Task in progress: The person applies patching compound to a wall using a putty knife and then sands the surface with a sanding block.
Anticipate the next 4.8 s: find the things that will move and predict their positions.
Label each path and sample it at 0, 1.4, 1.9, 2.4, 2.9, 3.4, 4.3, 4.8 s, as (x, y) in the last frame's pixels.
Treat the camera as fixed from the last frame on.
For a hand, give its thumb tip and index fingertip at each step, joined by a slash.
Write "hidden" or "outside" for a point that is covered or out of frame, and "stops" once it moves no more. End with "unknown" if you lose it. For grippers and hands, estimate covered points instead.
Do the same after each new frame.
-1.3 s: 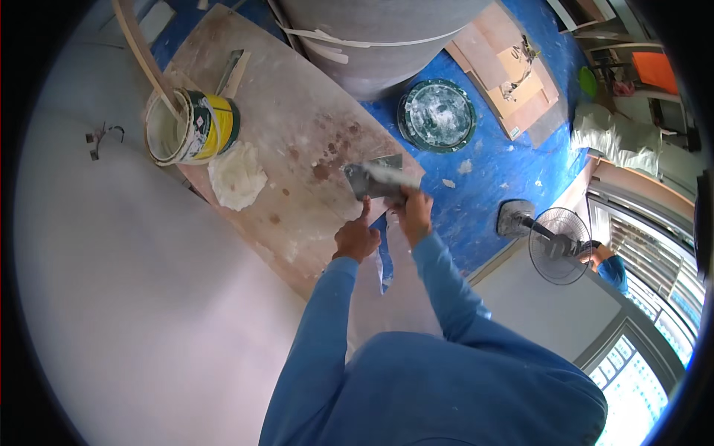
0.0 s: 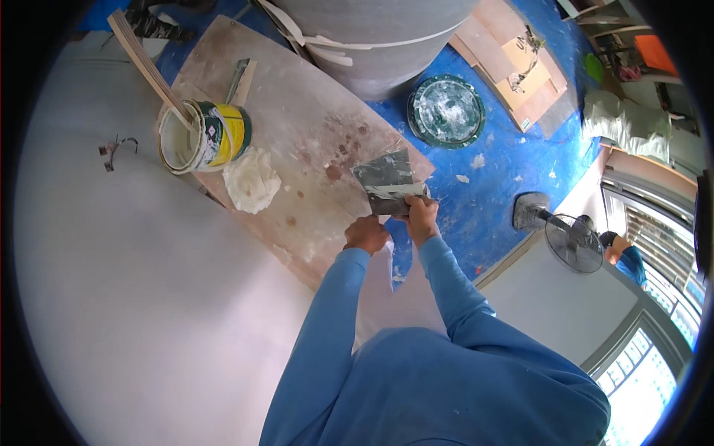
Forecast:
wide steel putty scraper with dark grip: (396, 198) (394, 151) (376, 195) (423, 157) (449, 170) (414, 191) (400, 185) (414, 201)
wide steel putty scraper: (382, 173) (381, 179) (389, 169) (383, 176) (386, 174) (357, 167) (379, 180) (388, 186)
left hand: (379, 230)/(374, 203) (380, 229)/(380, 197) (383, 229)/(378, 200) (385, 230)/(379, 196) (392, 206)/(380, 181) (350, 192)/(349, 180) (409, 231)/(406, 220) (407, 218)/(409, 217)
right hand: (409, 193)/(405, 186) (408, 152)/(406, 149) (384, 180)/(383, 173) (432, 157)/(428, 152) (462, 169)/(455, 167) (427, 184)/(421, 185) (412, 181)/(407, 182) (425, 200)/(417, 201)

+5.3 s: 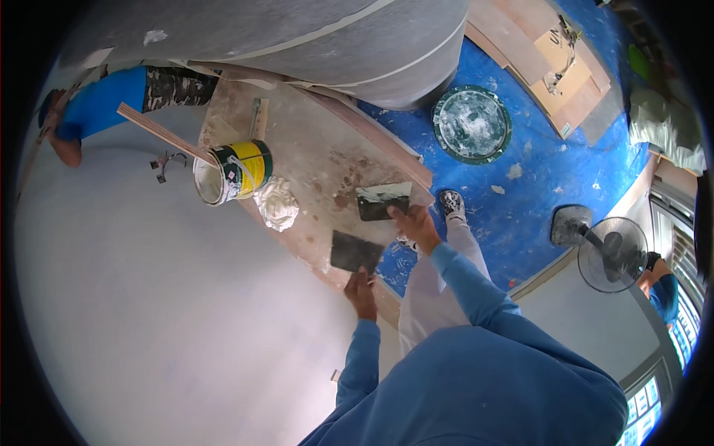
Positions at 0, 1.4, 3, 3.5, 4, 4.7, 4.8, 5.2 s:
wide steel putty scraper with dark grip: (383, 201) (381, 200) (365, 213) (363, 212) (365, 206) (381, 214) (381, 219) (369, 217)
wide steel putty scraper: (356, 253) (403, 185) (398, 190) (397, 191) (395, 193) (384, 192) (387, 193) (391, 192)
left hand: (361, 269)/(369, 274) (409, 257)/(406, 222) (412, 253)/(409, 236) (411, 249)/(404, 222) (407, 263)/(403, 228) (412, 259)/(411, 236) (414, 260)/(412, 237) (421, 252)/(415, 227)
right hand: (390, 223)/(398, 213) (402, 193)/(400, 198) (380, 202)/(384, 199) (376, 202)/(379, 200) (376, 191)/(384, 189) (393, 207)/(393, 205) (392, 210)/(392, 209) (379, 202)/(382, 200)

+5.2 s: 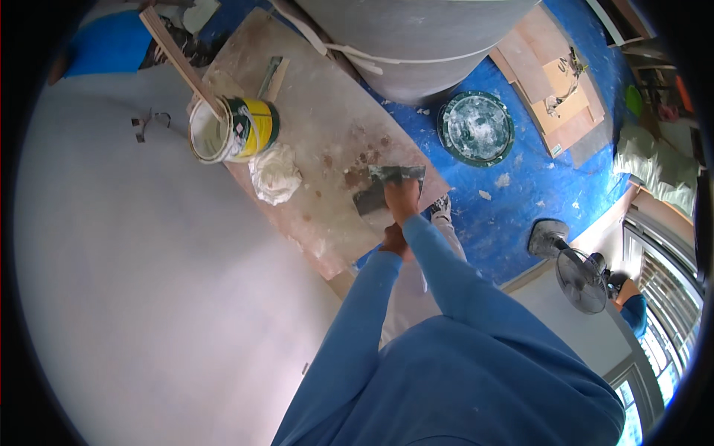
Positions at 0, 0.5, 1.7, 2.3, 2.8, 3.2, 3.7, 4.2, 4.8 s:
wide steel putty scraper with dark grip: (376, 196) (377, 197) (384, 185) (392, 191) (422, 196) (414, 184) (395, 189) (390, 192) (377, 176)
wide steel putty scraper: (399, 176) (410, 175) (384, 169) (401, 162) (403, 175) (388, 180) (400, 173) (402, 173) (421, 174)
left hand: (421, 241)/(418, 215) (423, 236)/(421, 204) (415, 239)/(420, 207) (423, 233)/(422, 195) (418, 237)/(420, 207) (416, 238)/(417, 201) (416, 234)/(418, 215) (422, 237)/(421, 215) (424, 238)/(423, 216)
right hand: (391, 183)/(391, 181) (387, 176)/(391, 176) (395, 179)/(395, 176) (402, 191)/(403, 184) (434, 189)/(432, 183) (426, 179)/(427, 175) (410, 180)/(418, 179) (406, 175)/(416, 176) (392, 176)/(406, 176)

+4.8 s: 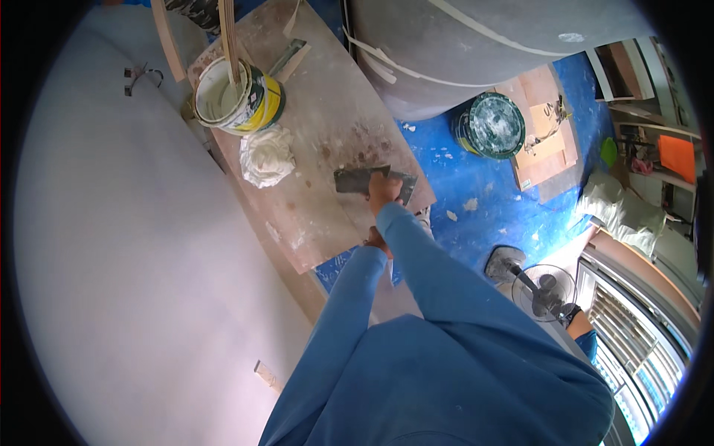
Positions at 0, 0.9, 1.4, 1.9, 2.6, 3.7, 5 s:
wide steel putty scraper with dark grip: (359, 181) (420, 182) (394, 181) (422, 197) (419, 193) (410, 225) (388, 231)
wide steel putty scraper: (402, 185) (376, 187) (374, 191) (390, 186) (391, 186) (393, 206) (400, 205)
left hand: (398, 246)/(399, 225) (398, 238)/(398, 208) (399, 243)/(395, 218) (394, 218)/(382, 179) (376, 204)/(371, 179) (403, 223)/(407, 222) (409, 225)/(400, 218)
right hand: (375, 182)/(387, 185) (431, 176)/(427, 173) (406, 175)/(405, 171) (438, 194)/(432, 189) (427, 191)/(421, 184) (422, 215)/(417, 213) (394, 211)/(396, 212)

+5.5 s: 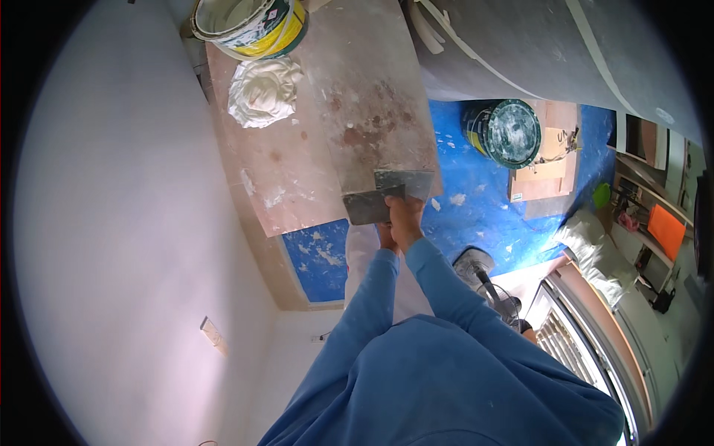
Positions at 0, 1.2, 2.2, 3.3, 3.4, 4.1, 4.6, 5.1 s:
wide steel putty scraper with dark grip: (371, 206) (491, 126) (464, 155) hidden hidden hidden hidden (231, 166)
wide steel putty scraper: (404, 183) (361, 221) (459, 195) (279, 222) (277, 221) (340, 205) (219, 202) (129, 204)
left hand: (401, 207)/(398, 199) (347, 232)/(353, 229) (430, 209)/(427, 185) (303, 235)/(293, 216) (297, 235)/(288, 213) (256, 240)/(250, 214) (235, 226)/(236, 209) (128, 214)/(130, 197)
right hand: (387, 189)/(389, 185) (494, 141)/(496, 137) (476, 150)/(477, 134) (305, 240)/(297, 228) (301, 241)/(294, 228) (359, 173)/(357, 158) (256, 217)/(240, 193) (219, 183)/(224, 179)

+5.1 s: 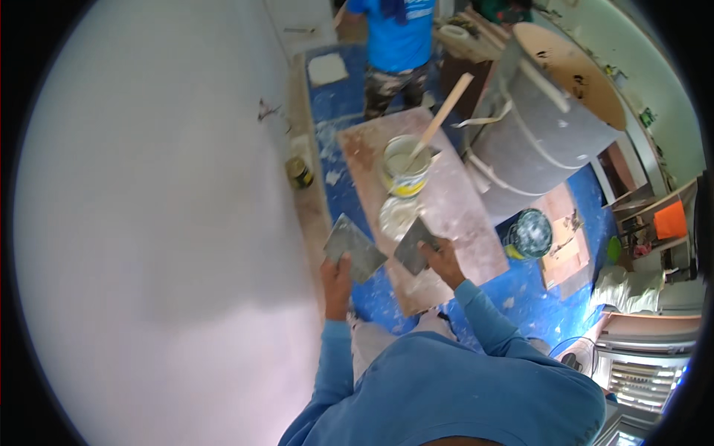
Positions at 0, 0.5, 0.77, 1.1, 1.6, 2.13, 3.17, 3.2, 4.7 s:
wide steel putty scraper with dark grip: (416, 246) (342, 245) (396, 244) (426, 258) (448, 183) (448, 183) (448, 183) (448, 183) hidden
wide steel putty scraper: (354, 249) (316, 276) (301, 289) (322, 282) (346, 225) (324, 240) (316, 259) (316, 258) (382, 237)
narrow plaster-stained metal scraper: (432, 152) (432, 152) (432, 152) (432, 152) (432, 152) (432, 152) (428, 158) (428, 157) (394, 146)
left hand: (354, 254)/(353, 245) (309, 287)/(310, 275) (294, 292)/(280, 272) (309, 282)/(310, 266) (339, 243)/(337, 223) (312, 233)/(316, 238) (304, 258)/(307, 266) (304, 258)/(307, 266) (368, 231)/(363, 234)
right hand: (422, 248)/(419, 249) (342, 257)/(342, 246) (406, 239)/(407, 227) (435, 251)/(437, 240) (445, 149)/(449, 151) (431, 137)/(436, 141) (436, 154)/(441, 161) (436, 153)/(441, 161) (396, 239)/(393, 240)

